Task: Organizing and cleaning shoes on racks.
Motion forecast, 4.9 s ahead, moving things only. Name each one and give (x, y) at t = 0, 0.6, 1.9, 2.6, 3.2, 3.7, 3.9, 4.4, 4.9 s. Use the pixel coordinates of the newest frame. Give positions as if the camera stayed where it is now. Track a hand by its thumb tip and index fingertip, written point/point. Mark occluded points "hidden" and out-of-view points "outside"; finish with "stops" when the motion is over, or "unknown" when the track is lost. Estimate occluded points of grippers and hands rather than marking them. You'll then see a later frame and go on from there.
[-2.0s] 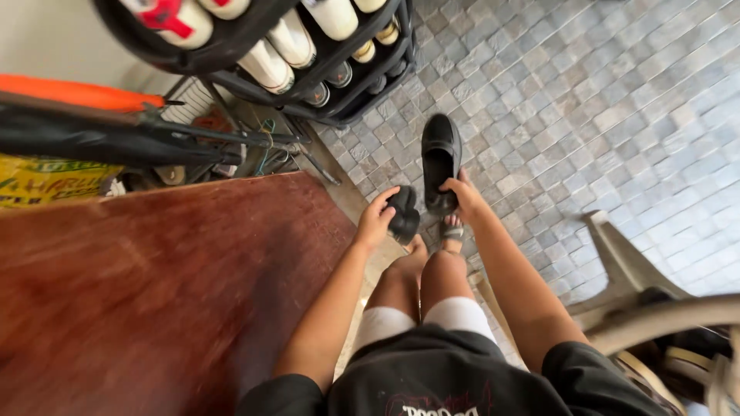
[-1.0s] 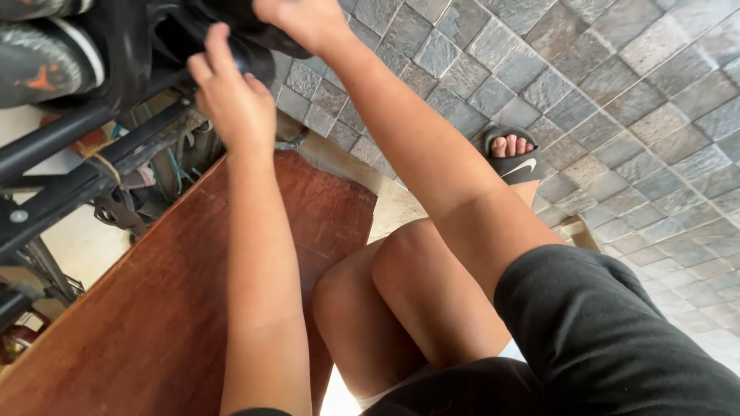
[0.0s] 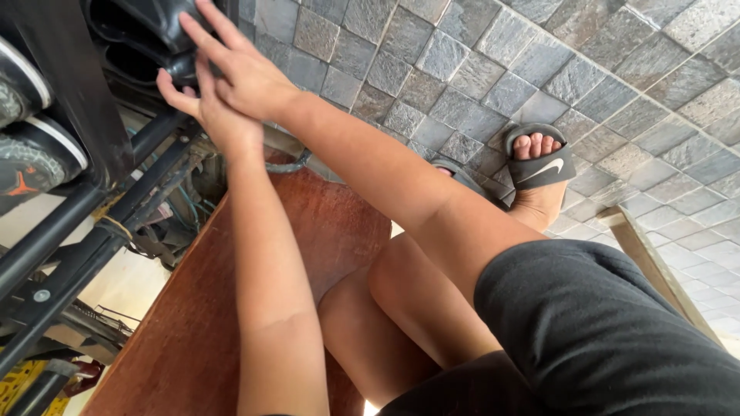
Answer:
black leather loafer: (145, 21) outside hidden hidden hidden hidden hidden hidden hidden
left hand: (209, 63)/(175, 54) (231, 69)/(189, 24) outside outside outside outside outside outside outside
right hand: (218, 72)/(181, 10) (230, 72)/(188, 3) outside outside outside outside outside outside outside

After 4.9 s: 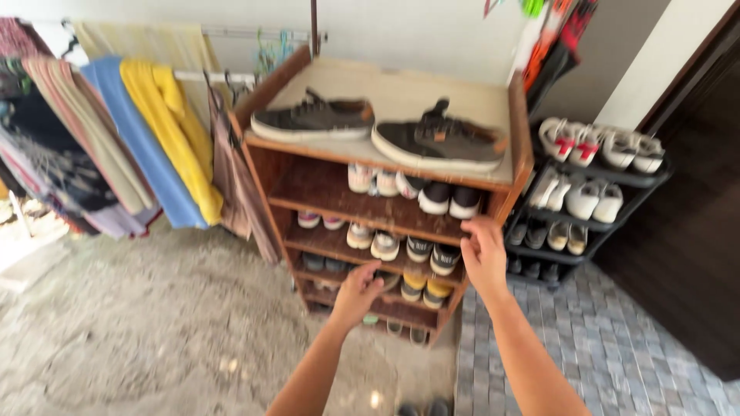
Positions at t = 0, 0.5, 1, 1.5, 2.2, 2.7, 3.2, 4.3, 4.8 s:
dark gray sneaker with brown heel: (312, 119) (312, 119) (326, 135) (452, 355) outside outside outside stops
dark gray sneaker with brown heel: (439, 141) (441, 149) (449, 151) (526, 348) outside outside outside stops
left hand: (381, 283)/(378, 264) (362, 155)/(355, 118) (369, 174)/(355, 154) (460, 409)/(445, 378) outside outside outside (371, 250)/(374, 236) (382, 243)/(386, 234)
right hand: (464, 241)/(464, 227) (467, 174)/(483, 154) (468, 180)/(485, 174) (560, 398)/(579, 409) outside outside outside (431, 153)/(433, 147) (425, 136)/(433, 132)

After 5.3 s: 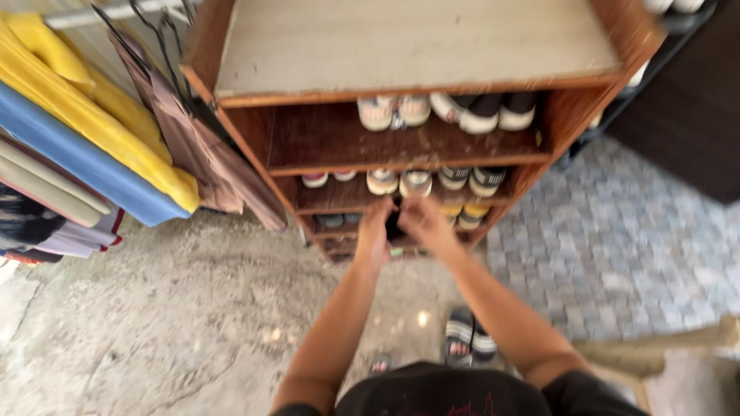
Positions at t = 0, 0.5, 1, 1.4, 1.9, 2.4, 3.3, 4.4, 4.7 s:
small black sock: (394, 223) (390, 109) (418, 215) (445, 323) outside outside hidden hidden hidden
black Vans sneaker with white side stripe: hidden (410, 110) (405, 114) (483, 245) outside (697, 405) (695, 394) stops
black Vans sneaker with white side stripe: (449, 109) (446, 109) (451, 150) (558, 294) outside outside outside stops
left hand: (386, 199)/(388, 204) (409, 112)/(379, 90) (406, 144)/(399, 129) (456, 315)/(449, 300) outside outside outside (483, 131)/(472, 87) (490, 144)/(480, 119)
right hand: (410, 211)/(410, 198) (447, 111)/(478, 86) (457, 200)/(472, 193) (548, 363)/(574, 365) outside outside outside (504, 116)/(527, 74) (519, 147)/(538, 131)

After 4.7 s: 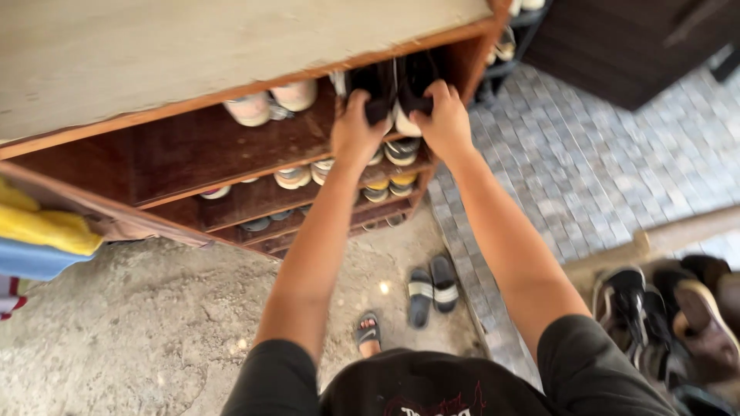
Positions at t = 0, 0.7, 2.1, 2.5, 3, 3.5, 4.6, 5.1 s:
black Adidas running shoe: (370, 92) (620, 330) outside stops
black Adidas running shoe: (415, 88) (674, 386) outside stops
blue-gray Nike sneaker: (249, 110) (249, 110) (249, 110) (249, 110) (249, 110) (253, 113) (688, 405) outside
blue-gray Nike sneaker: (294, 96) (294, 96) (294, 96) (294, 96) (294, 96) (300, 101) outside outside
left hand: (386, 123)/(367, 96) (591, 384)/(593, 362) outside (479, 295)/(476, 276) (270, 147)/(231, 114) (268, 124)/(243, 110) outside outside
right hand: (419, 118)/(433, 97) outside outside/(677, 415) (484, 304)/(482, 295) (304, 131)/(299, 92) (298, 116)/(313, 86) outside outside

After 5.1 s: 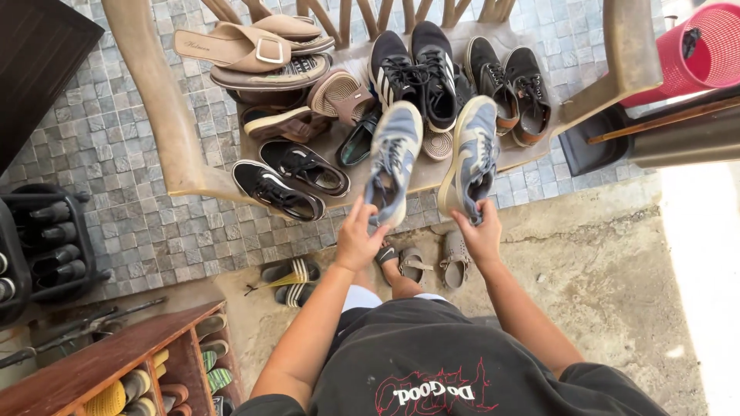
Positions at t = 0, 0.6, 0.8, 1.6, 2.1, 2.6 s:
black Adidas running shoe: (393, 72) (393, 72) (393, 72) (391, 84) (402, 86) (477, 17)
blue-gray Nike sneaker: (392, 164) (372, 39) (427, 39) (442, 39) stops
blue-gray Nike sneaker: (471, 158) (490, 32) (498, 16) (477, 14) (477, 14) hidden
left hand: (388, 226)/(375, 213) (377, 86)/(360, 71) (431, 71)/(416, 56) (306, 128)/(302, 104) (315, 82)/(315, 80) (355, 89)/(352, 46)
right hand: (454, 212)/(475, 213) (473, 75)/(497, 67) (480, 61)/(502, 55) (401, 125)/(404, 111) (413, 118)/(419, 109) (465, 52)/(477, 46)

